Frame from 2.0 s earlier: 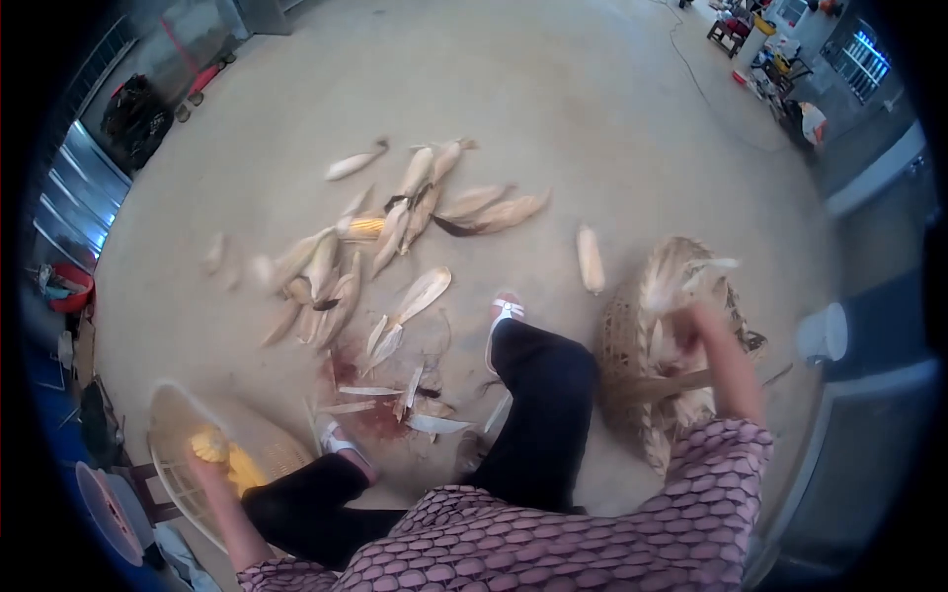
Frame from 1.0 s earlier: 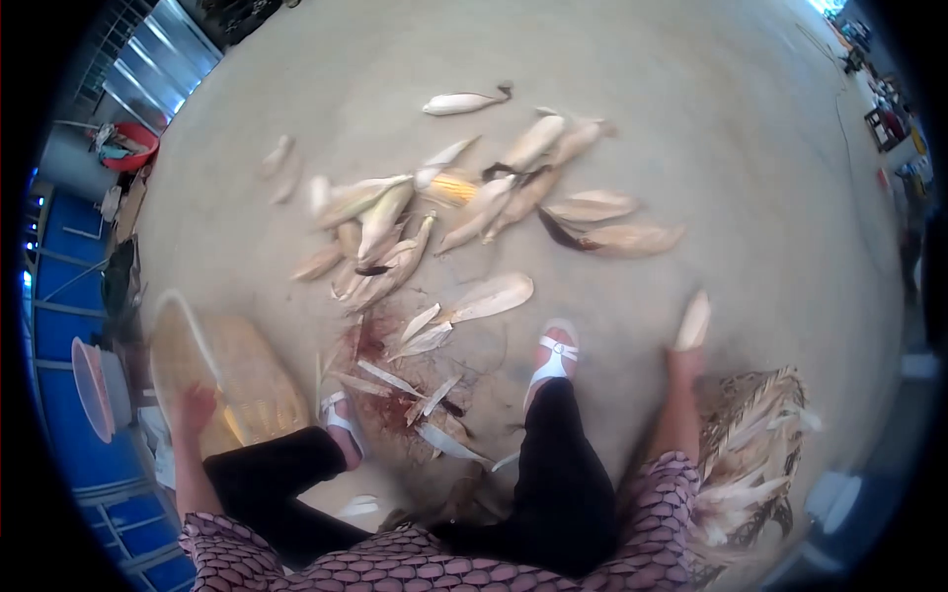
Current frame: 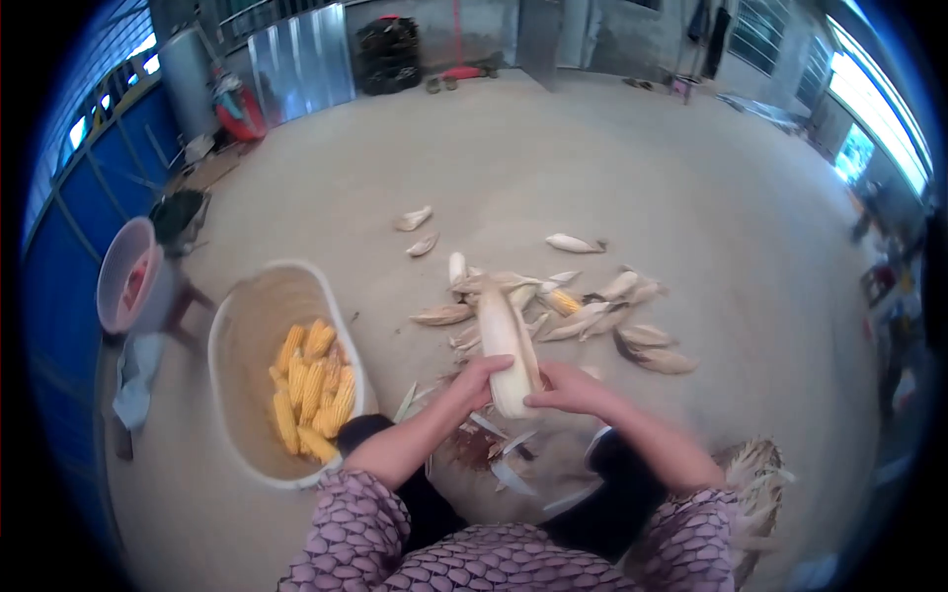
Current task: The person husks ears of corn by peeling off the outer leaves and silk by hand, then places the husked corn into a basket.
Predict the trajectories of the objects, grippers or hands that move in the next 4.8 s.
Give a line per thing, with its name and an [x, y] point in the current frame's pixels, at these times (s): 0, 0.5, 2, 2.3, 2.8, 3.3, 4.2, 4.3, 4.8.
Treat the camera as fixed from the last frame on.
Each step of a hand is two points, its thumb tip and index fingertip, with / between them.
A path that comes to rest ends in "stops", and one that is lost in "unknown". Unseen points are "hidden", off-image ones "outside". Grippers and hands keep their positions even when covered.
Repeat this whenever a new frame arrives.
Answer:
large ear of corn: [507, 352] [507, 371] [519, 380] [516, 369] [505, 344] [496, 336] [482, 381] [489, 396] [502, 400]
left hand: [511, 359]/[521, 348] [514, 396]/[509, 355] [534, 401]/[526, 358] [521, 399]/[514, 363] [511, 346]/[509, 335] [480, 308]/[488, 314] [482, 360]/[491, 347] [496, 382]/[503, 363] [517, 395]/[533, 364]
right hand: [530, 401]/[527, 374] [541, 335]/[529, 330] [538, 340]/[544, 340] [547, 339]/[547, 350] [551, 324]/[543, 322] [536, 345]/[530, 336] [562, 345]/[557, 333] [555, 340]/[548, 329] [523, 350]/[511, 341]

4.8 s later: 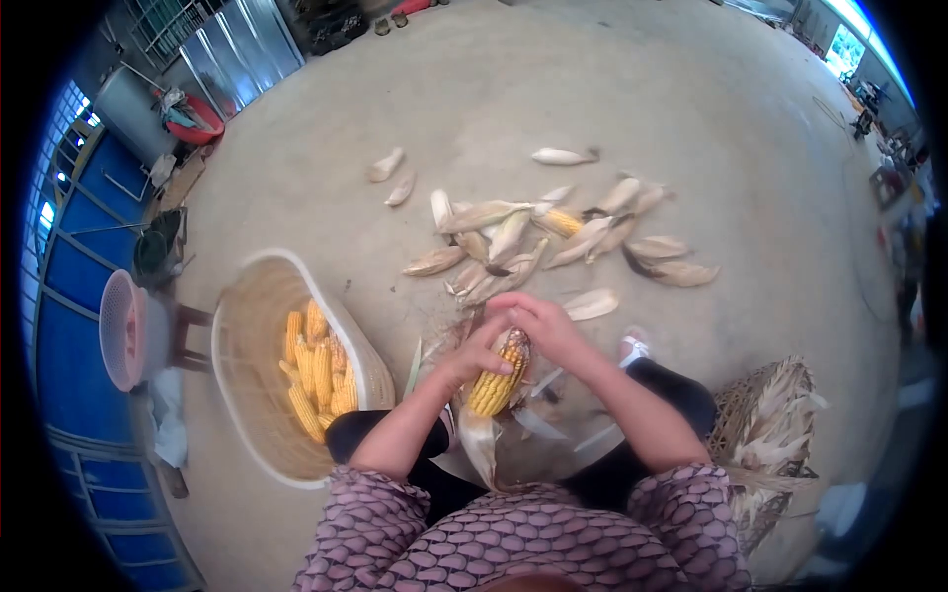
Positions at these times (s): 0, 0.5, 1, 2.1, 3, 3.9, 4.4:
large ear of corn: [496, 374] [486, 309] [399, 290] [446, 291] [475, 289] [501, 343] [492, 329]
pale corn husk bundle: hidden hidden [532, 292] hidden [497, 382] [551, 336] [557, 336]
left hand: [512, 367]/[528, 321] [496, 314]/[494, 283] [331, 278]/[349, 271] [381, 262]/[397, 251] [482, 301]/[485, 277] [474, 357]/[534, 355] [473, 324]/[519, 324]
right hand: [510, 313]/[495, 303] [530, 288]/[514, 268] [620, 268]/[611, 250] [480, 341]/[487, 320] [473, 383]/[474, 366] [541, 274]/[541, 270] [556, 270]/[560, 267]

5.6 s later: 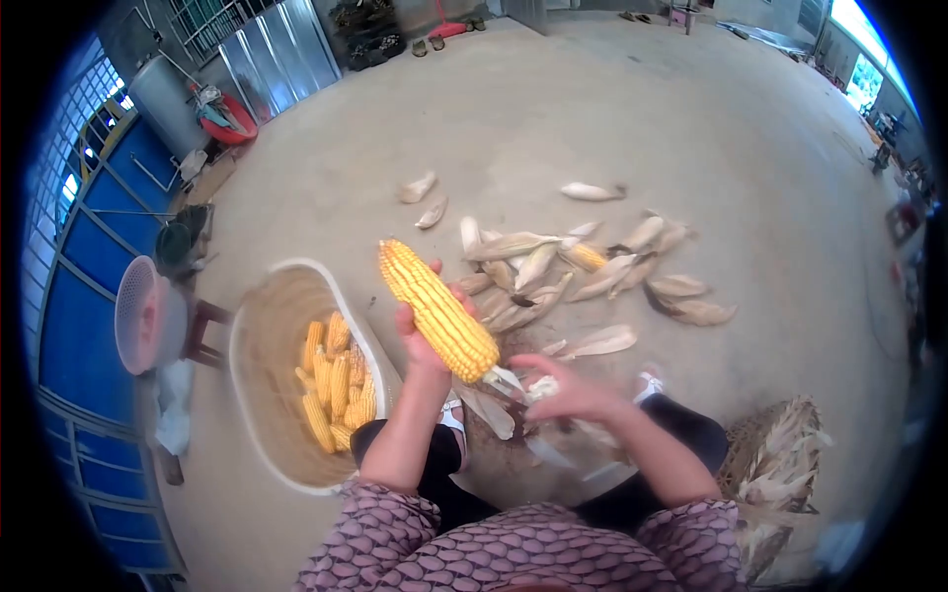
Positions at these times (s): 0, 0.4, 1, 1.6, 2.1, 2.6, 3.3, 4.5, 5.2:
large ear of corn: [437, 311] [470, 355] [524, 368] [513, 354] [527, 339] [525, 339] [439, 338] [340, 379] [340, 379]
pale corn husk bundle: [570, 410] [600, 380] [573, 364] [582, 373] [570, 376] [578, 365] [587, 392] [781, 476] hidden
left hand: [399, 303]/[436, 265] [423, 335]/[498, 316] [542, 382]/[522, 330] [539, 361]/[514, 323] [537, 373]/[518, 317] [534, 375]/[516, 319] [426, 317]/[442, 319] [445, 328]/[450, 323] [498, 397]/[480, 409]
right hand: [529, 415]/[518, 368] [584, 318]/[583, 319] [564, 312]/[568, 295] [582, 313]/[590, 299] [552, 322]/[559, 306] [583, 312]/[587, 293] [555, 347]/[557, 321] [762, 465]/[768, 463] [663, 376]/[660, 376]

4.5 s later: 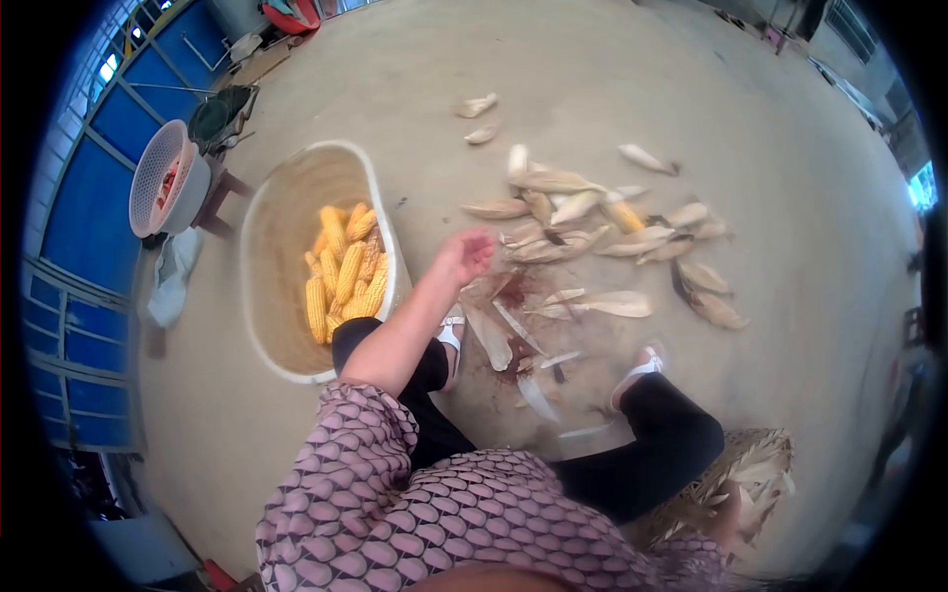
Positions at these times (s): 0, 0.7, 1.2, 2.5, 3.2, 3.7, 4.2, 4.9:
bunch of loose husks and silk: [518, 323] [518, 323] [503, 287] [570, 320] [562, 339] [616, 324] [824, 411] [745, 484]
left hand: [480, 233]/[485, 231] [504, 326]/[483, 333] [483, 279]/[477, 277] [546, 346]/[551, 331] [558, 352]/[550, 343] [575, 353]/[581, 327] [481, 353]/[481, 341] [521, 377]/[519, 366]
right hand: [731, 481]/[736, 481] [673, 353]/[670, 353] [619, 308]/[625, 322] [570, 317]/[577, 314] [569, 363]/[577, 348] [617, 326]/[632, 322] [815, 419]/[831, 409] [707, 515]/[712, 507]

